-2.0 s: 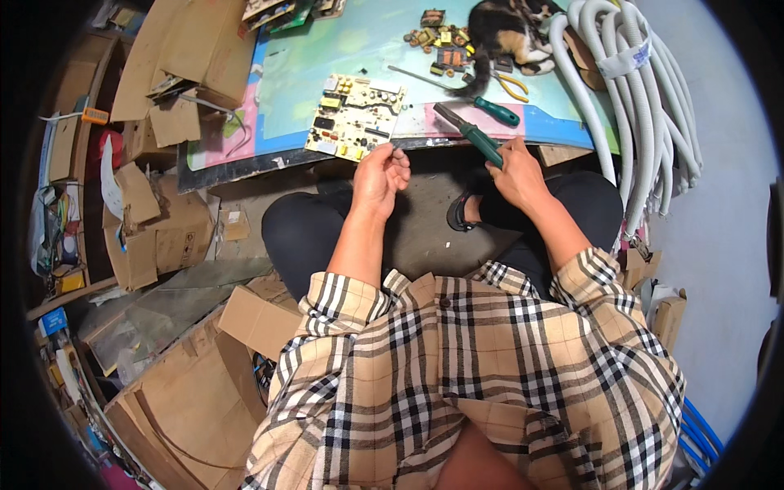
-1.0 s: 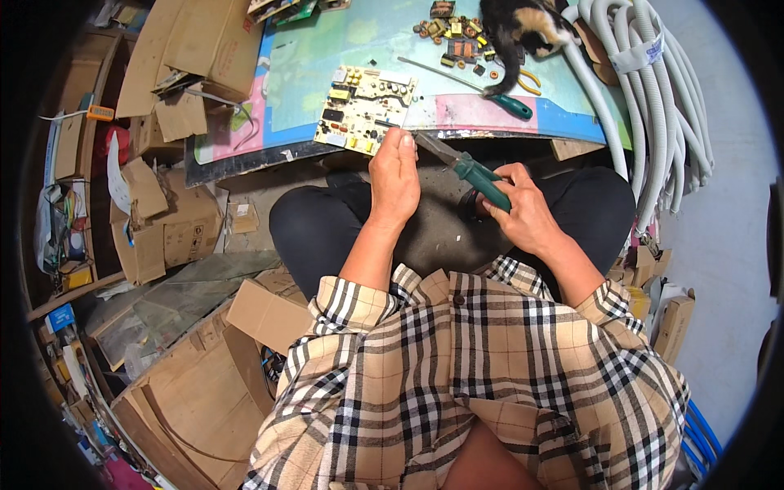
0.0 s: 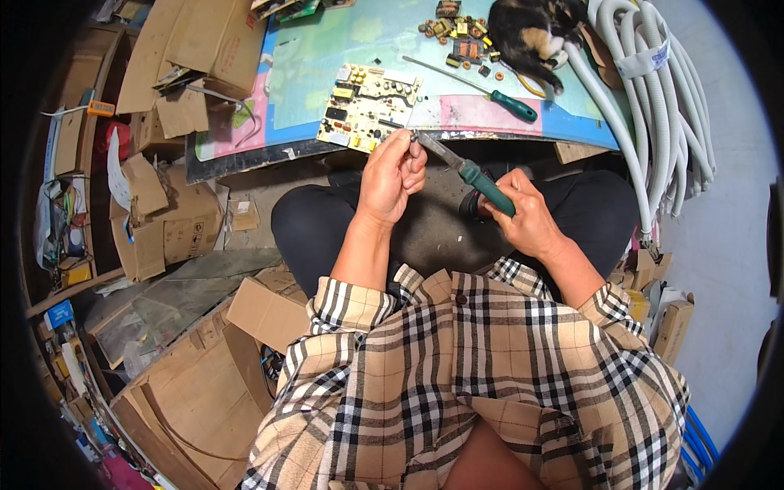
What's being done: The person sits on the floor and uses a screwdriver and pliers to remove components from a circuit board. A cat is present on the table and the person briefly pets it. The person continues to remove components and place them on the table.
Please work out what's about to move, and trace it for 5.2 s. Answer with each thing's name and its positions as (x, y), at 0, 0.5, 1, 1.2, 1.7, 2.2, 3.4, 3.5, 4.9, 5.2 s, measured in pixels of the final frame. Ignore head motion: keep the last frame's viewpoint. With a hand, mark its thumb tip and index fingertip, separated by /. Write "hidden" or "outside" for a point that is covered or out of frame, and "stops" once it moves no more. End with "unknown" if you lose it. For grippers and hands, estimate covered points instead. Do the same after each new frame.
green-handled pliers: (472, 173) (477, 173) (492, 148) (490, 148) (483, 147) (476, 156) (484, 152) (481, 153) (463, 70) (458, 69)
cream circuit board: (369, 109) (369, 109) (369, 109) (369, 109) (369, 109) (369, 109) (369, 109) (369, 109) (393, 122) (403, 119)
left hand: (400, 129)/(413, 152) (393, 125)/(409, 156) (438, 59)/(432, 73) (436, 36)/(431, 47) (284, 87)/(292, 92) (296, 89)/(298, 99) (377, 114)/(369, 106) (383, 118)/(374, 107) (404, 128)/(393, 96) (409, 124)/(395, 97)
right hand: (490, 208)/(491, 196) (489, 209)/(491, 198) (488, 181)/(490, 190) (487, 182)/(488, 191) (486, 187)/(484, 174) (459, 182)/(455, 182) (478, 185)/(473, 188) (475, 188)/(469, 190) (499, 81)/(502, 70) (493, 79)/(497, 68)

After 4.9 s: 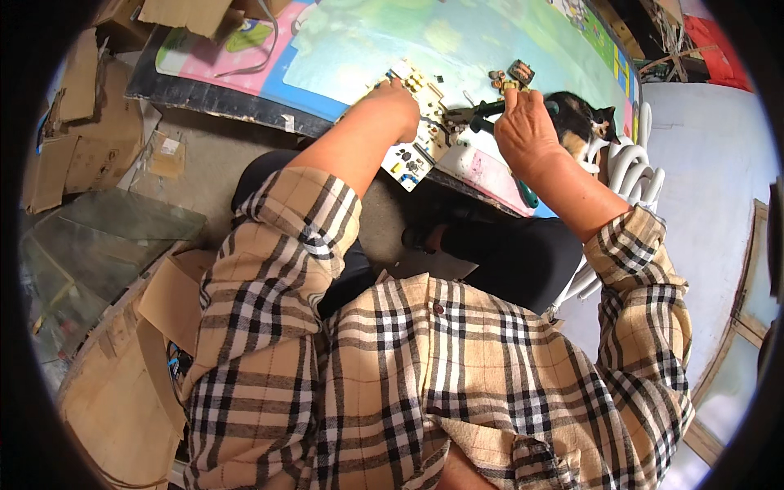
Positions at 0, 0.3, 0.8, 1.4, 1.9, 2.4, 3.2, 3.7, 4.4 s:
green-handled pliers: (486, 111) (484, 109) (485, 107) (481, 114) (492, 117) (489, 118) (489, 160) (537, 183) (539, 138)
left hand: (398, 133)/(396, 97) (400, 132)/(395, 99) (409, 138)/(405, 111) (410, 137)/(411, 108) (405, 141)/(416, 98) (404, 160)/(410, 98) (402, 161)/(413, 102) (397, 165)/(410, 102) (391, 111)/(370, 82)
right hand: (514, 137)/(517, 128) (512, 134)/(517, 126) (510, 126)/(513, 118) (509, 141)/(507, 125) (526, 125)/(525, 121) (528, 122)/(527, 125) (503, 186)/(498, 193) (531, 235)/(518, 227) (540, 151)/(518, 142)

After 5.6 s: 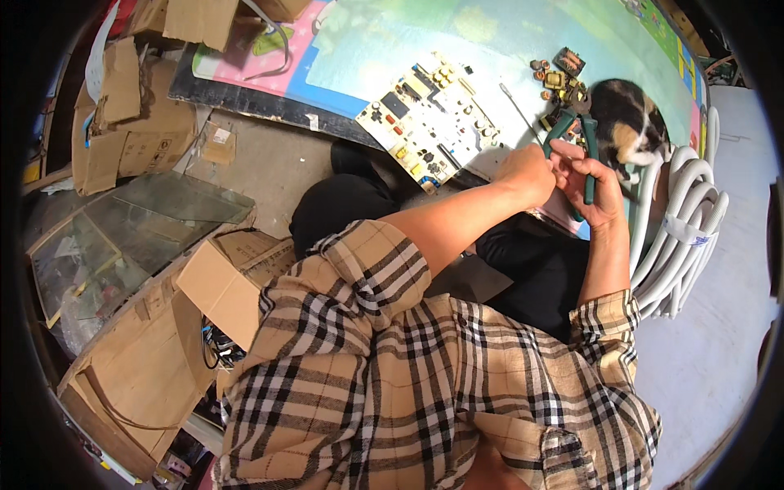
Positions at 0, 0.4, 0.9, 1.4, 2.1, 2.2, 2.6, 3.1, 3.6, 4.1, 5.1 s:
green-handled pliers: (575, 124) (578, 125) (558, 127) (537, 137) (511, 159) (512, 158) (512, 155) (533, 148) (525, 148) stops
green-handled screwdriver: (533, 131) (533, 131) (533, 131) (533, 131) (533, 131) (533, 131) (533, 131) (533, 131) (533, 131) (556, 153) (499, 164)
cream circuit board: (431, 121) (431, 121) (431, 121) (431, 121) (431, 121) (431, 121) (447, 127) (436, 123) (428, 120) (423, 123) (406, 126)
left hand: (551, 164)/(535, 166) (543, 169)/(526, 167) (555, 189)/(537, 185) (538, 230)/(523, 222) (446, 198)/(428, 197) (432, 182)/(414, 186) (426, 123)/(398, 111) (400, 119)/(375, 102) (397, 116)/(377, 104) (405, 107)/(395, 78) (371, 79)/(345, 65)
right hand: (577, 163)/(553, 144) (573, 169)/(556, 158) (552, 173)/(546, 165) (535, 186)/(529, 181) (519, 191)/(523, 176) (521, 190)/(525, 175) (519, 185)/(523, 171) (520, 177)/(526, 160) (551, 180)/(561, 172) (564, 190)/(574, 178) (509, 206)/(514, 178)

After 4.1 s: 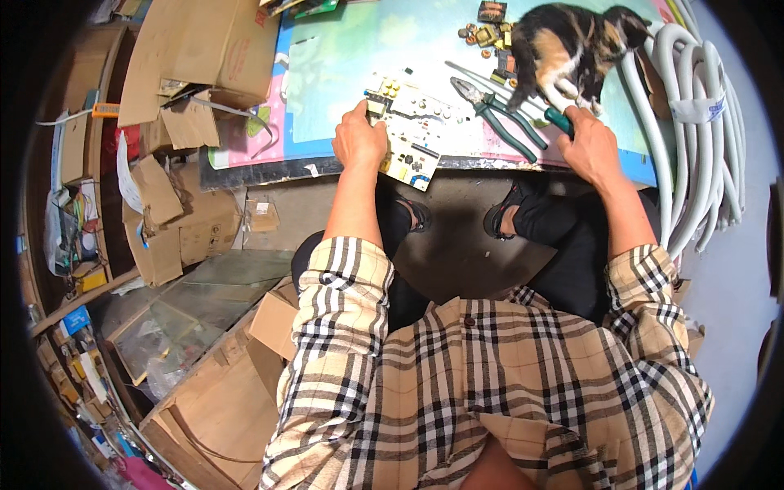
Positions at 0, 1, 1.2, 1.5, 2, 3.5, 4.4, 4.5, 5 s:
green-handled screwdriver: (524, 100) (450, 139) (433, 134) (398, 123) (345, 104) (445, 164) (447, 154) stops
cream circuit board: (408, 130) (394, 137) (394, 139) (402, 135) (402, 137) (404, 133) stops
left hand: (381, 125)/(362, 104) (340, 115)/(316, 113) (342, 116)/(317, 113) (352, 110)/(327, 109) (361, 105)/(328, 110) (359, 112)/(333, 109) (362, 116)/(342, 108) stops
right hand: (564, 134)/(570, 116) (494, 177)/(488, 147) (487, 157)/(482, 136) (473, 134)/(480, 130) (396, 72)/(407, 73) (486, 192)/(486, 169) (486, 176)/(505, 168) (491, 173)/(508, 162) (494, 169)/(511, 190)

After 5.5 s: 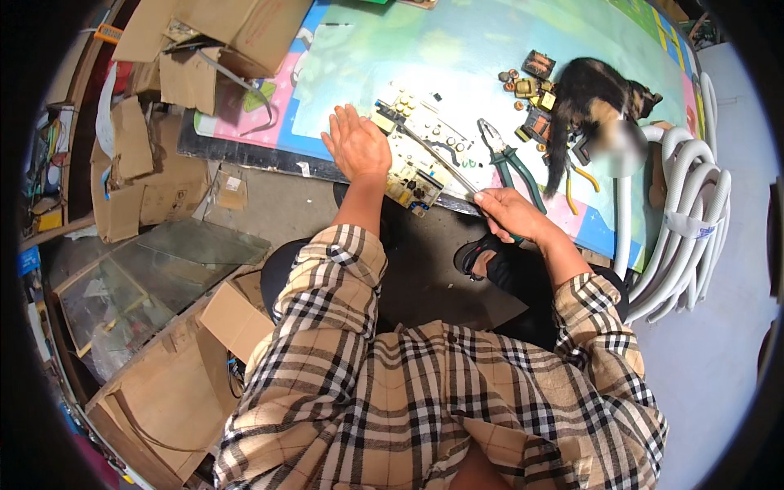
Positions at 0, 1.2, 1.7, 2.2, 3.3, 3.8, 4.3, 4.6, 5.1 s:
green-handled screwdriver: (463, 181) (453, 177) (442, 168) (455, 201) (454, 206) (449, 206) (457, 190) (457, 185) (504, 190)
left hand: (364, 118)/(348, 104) (372, 123)/(368, 112) (377, 125)/(374, 114) (378, 121)/(377, 112) (376, 123)/(379, 115) (378, 123)/(383, 118) (374, 125)/(368, 107) (372, 125)/(376, 117) (374, 122)/(367, 115)
right hand: (476, 196)/(488, 219) (462, 201)/(479, 206) (444, 173)/(454, 195) (475, 222)/(479, 243) (462, 230)/(477, 235) (452, 232)/(465, 242) (468, 217)/(486, 225) (471, 202)/(485, 222) (525, 232)/(535, 245)

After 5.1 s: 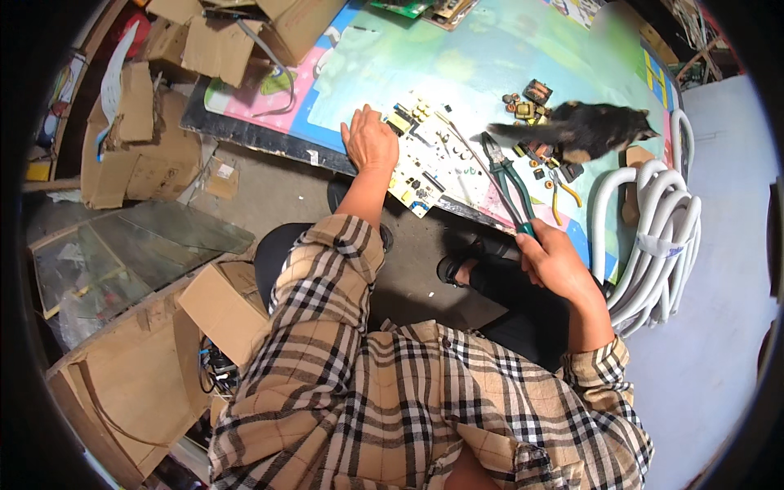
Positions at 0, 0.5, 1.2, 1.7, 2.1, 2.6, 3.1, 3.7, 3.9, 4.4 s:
green-handled screwdriver: (503, 197) (505, 200) (507, 185) (457, 212) (443, 222) (439, 216) (436, 228) (437, 225) (447, 225) (444, 222)
cream circuit board: (418, 152) (405, 148) (370, 104) (390, 115) (405, 121) (412, 124) stops
left hand: (383, 122)/(377, 114) (394, 124)/(371, 110) (348, 119)/(354, 125) (370, 136)/(354, 95) (387, 160)/(385, 91) (393, 168)/(392, 98) (395, 167)/(396, 96) (395, 169)/(402, 97) unknown
right hand: (520, 237)/(527, 250) (515, 237)/(514, 246) (513, 230)/(514, 232) (473, 242)/(476, 254) (456, 246)/(452, 264) (439, 230)/(434, 249) (439, 255)/(447, 263) (436, 246)/(442, 257) (446, 244)/(461, 251) (442, 242)/(456, 249)

